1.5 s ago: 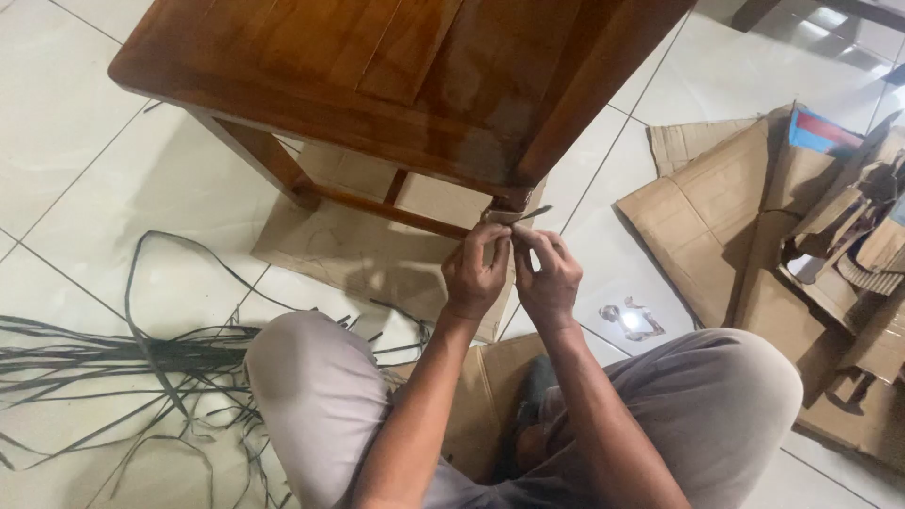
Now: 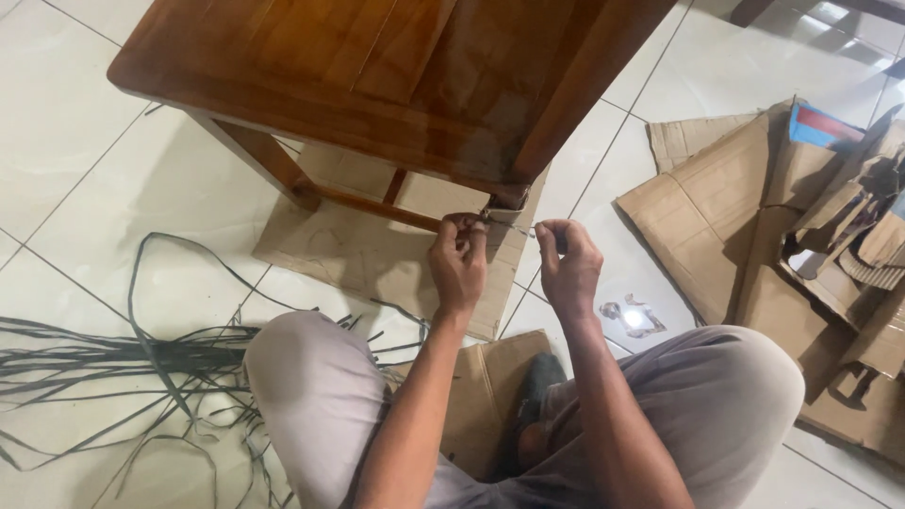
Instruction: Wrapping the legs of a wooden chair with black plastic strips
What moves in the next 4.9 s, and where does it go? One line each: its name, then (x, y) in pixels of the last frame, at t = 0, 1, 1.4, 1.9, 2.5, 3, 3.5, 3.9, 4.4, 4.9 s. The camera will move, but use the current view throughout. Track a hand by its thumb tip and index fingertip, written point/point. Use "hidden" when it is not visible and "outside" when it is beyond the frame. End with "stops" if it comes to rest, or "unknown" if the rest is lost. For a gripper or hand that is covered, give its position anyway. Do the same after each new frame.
left hand: (482, 225)/(480, 228) (476, 219)/(480, 217) (474, 218)/(472, 201) (493, 237)/(484, 196) (502, 238)/(490, 199) (500, 240)/(489, 198) (501, 241)/(494, 200) (501, 241)/(492, 200) (498, 241)/(484, 201) (456, 244)/(443, 216)
right hand: (540, 226)/(541, 231) (556, 216)/(547, 223) (578, 218)/(573, 215) (508, 245)/(510, 221) (529, 222)/(527, 207) (522, 207)/(523, 203) (527, 213)/(533, 190) (533, 205)/(542, 191) (518, 217)/(519, 211) (530, 231)/(535, 209)

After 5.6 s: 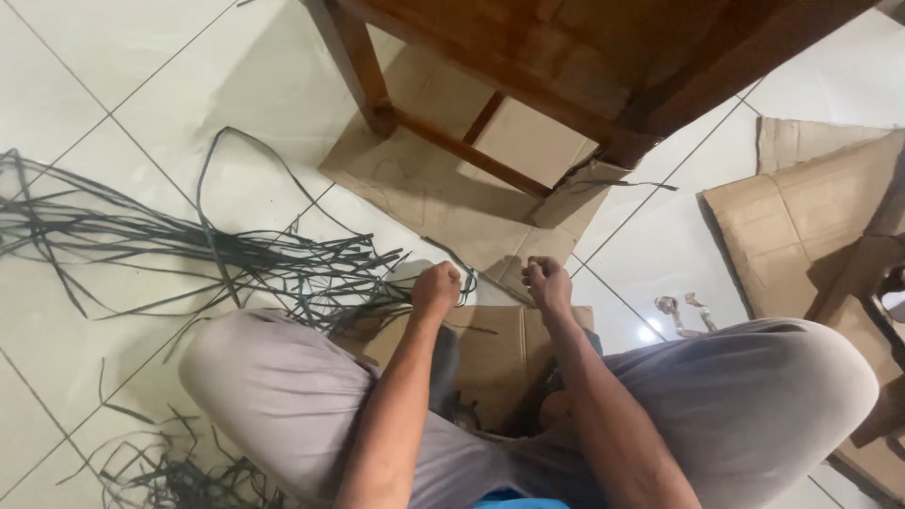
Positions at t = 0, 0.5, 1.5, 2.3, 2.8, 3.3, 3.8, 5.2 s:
short thin black plastic strip: (474, 329) (450, 309) (486, 277) (528, 253) (589, 241) (565, 219) (540, 199) (538, 213)
left hand: (455, 280)/(458, 278) (422, 281)/(424, 277) (475, 250)/(477, 254) (525, 239)/(526, 250) (561, 218)/(551, 191) (556, 211)/(561, 198) (532, 194)/(522, 172) (534, 216)/(537, 216)
right hand: (532, 265)/(530, 261) (471, 326)/(470, 320) (505, 292)/(500, 289) (534, 265)/(531, 265) (620, 257)/(617, 264) (586, 205)/(585, 197) (537, 211)/(558, 202) (539, 216)/(553, 205)

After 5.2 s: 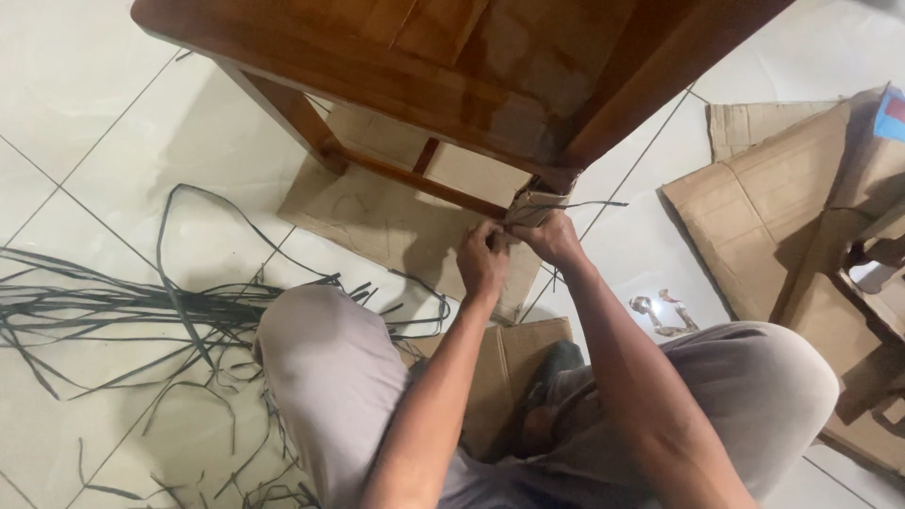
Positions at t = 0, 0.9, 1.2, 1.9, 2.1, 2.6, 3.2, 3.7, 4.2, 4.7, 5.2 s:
short thin black plastic strip: (503, 230) (523, 247) (519, 254) (517, 255) (513, 257) (518, 250) (516, 251) (519, 253) (521, 253) (520, 244) (523, 238)
left hand: (499, 235)/(502, 234) (515, 249)/(514, 247) (516, 249)/(516, 249) (518, 259)/(519, 254) (515, 266)/(520, 261) (509, 263)/(514, 252) (512, 258)/(515, 253) (514, 239)/(520, 238) (517, 250)/(524, 237) (515, 250)/(515, 246) (497, 236)/(501, 238)
right hand: (503, 236)/(517, 222) (538, 255)/(534, 248) (515, 268)/(516, 264) (524, 251)/(525, 245) (513, 248)/(521, 240) (523, 255)/(523, 252) (525, 254)/(522, 250) (528, 246)/(524, 248) (528, 247)/(525, 244) (525, 252)/(527, 243) (551, 235)/(549, 234)

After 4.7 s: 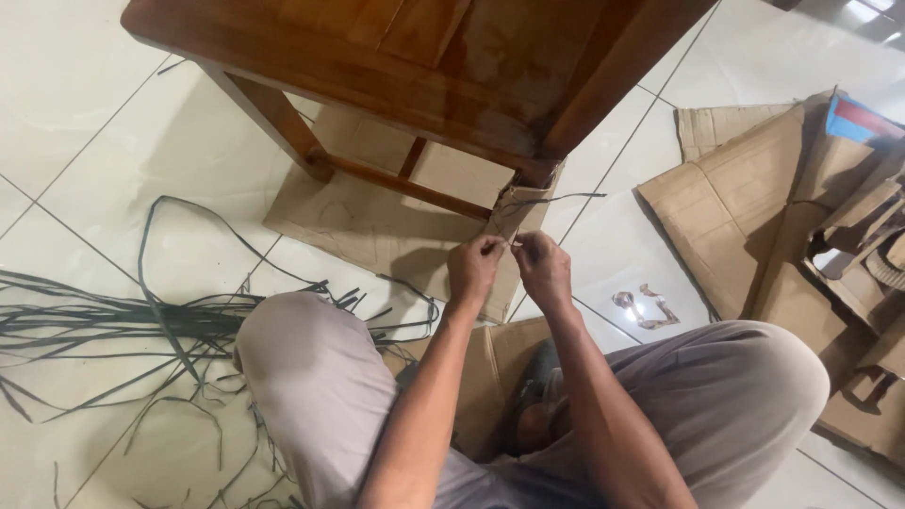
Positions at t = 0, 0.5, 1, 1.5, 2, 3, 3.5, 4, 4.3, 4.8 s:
left hand: (505, 249)/(504, 245) (487, 235)/(491, 237) (513, 246)/(520, 244) (498, 233)/(501, 239) (489, 228)/(492, 230) (500, 237)/(502, 241) (514, 249)/(514, 253) (516, 257)/(516, 255) stops
right hand: (514, 250)/(517, 241) (539, 234)/(537, 232) (537, 219)/(538, 222) (537, 224)/(530, 233) (526, 240)/(526, 238) (530, 240)/(522, 238) (507, 258)/(506, 261) (526, 250)/(529, 246) (514, 244)/(515, 248) (519, 243)/(518, 237)

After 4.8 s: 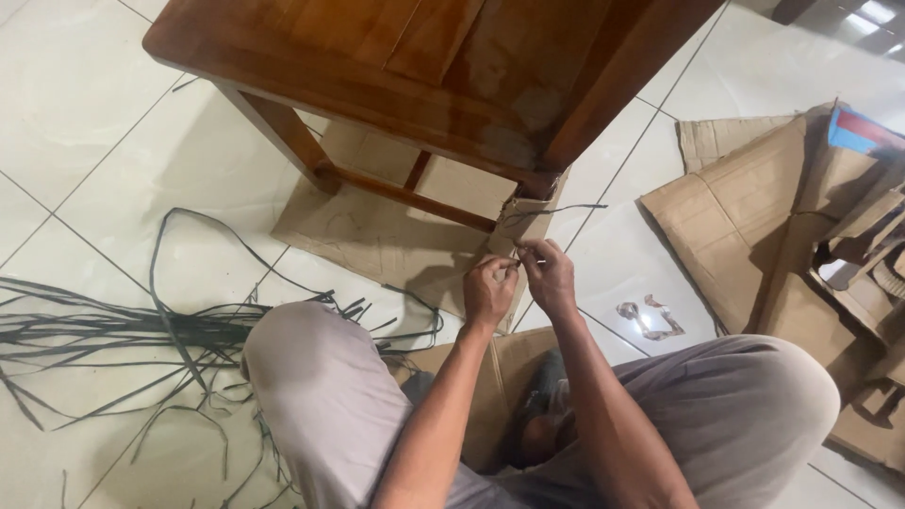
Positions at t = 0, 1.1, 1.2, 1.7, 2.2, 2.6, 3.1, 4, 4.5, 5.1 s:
left hand: (513, 270)/(517, 266) (512, 242)/(509, 247) (513, 242)/(509, 246) (512, 244)/(507, 244) (512, 243)/(509, 243) (511, 246)/(510, 243) (513, 246)/(512, 247) (514, 240)/(515, 244) (525, 244)/(525, 245) (527, 242)/(525, 245)
right hand: (519, 252)/(518, 246) (517, 245)/(515, 243) (517, 247)/(516, 244) (518, 244)/(518, 241) (514, 248)/(514, 240) (515, 246)/(515, 240) (518, 247)/(516, 241) (536, 243)/(546, 238) (537, 247)/(548, 242) (531, 251)/(542, 245)

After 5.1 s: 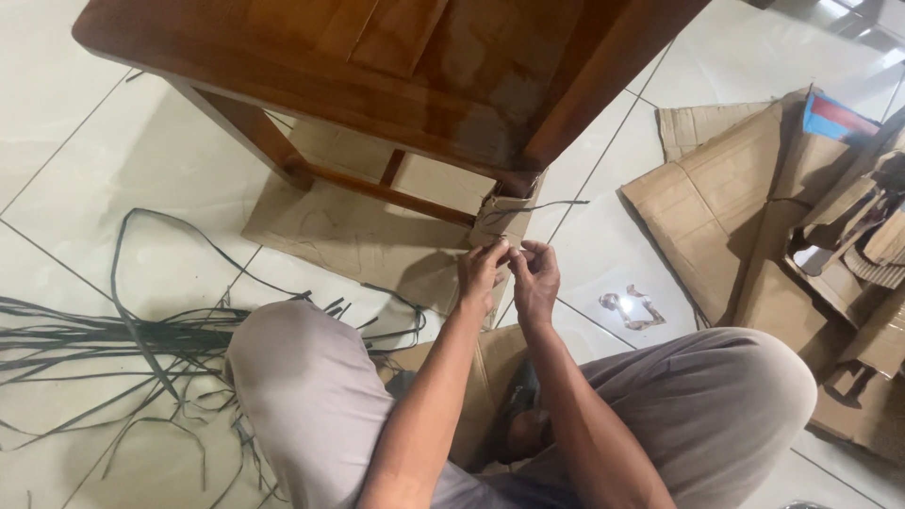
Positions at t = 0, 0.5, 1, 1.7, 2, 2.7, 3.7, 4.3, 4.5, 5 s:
black plastic strip: hidden hidden hidden hidden hidden hidden (399, 346) (394, 363) (393, 366) (386, 372)
left hand: (509, 242)/(507, 245) (506, 242)/(504, 244) (501, 242)/(499, 244) (502, 239)/(499, 241) (503, 243)/(500, 245) (456, 274)/(453, 274) (383, 356)/(387, 349) (388, 383)/(377, 377) (383, 382)/(370, 366) (346, 380)/(342, 377)
right hand: (513, 251)/(524, 244) (511, 253)/(521, 244) (503, 260)/(512, 249) (502, 272)/(498, 273) (504, 277)/(503, 278) (484, 307)/(485, 307) (418, 345)/(410, 330) (414, 351)/(407, 341) (412, 357)/(407, 348) (410, 357)/(405, 352)

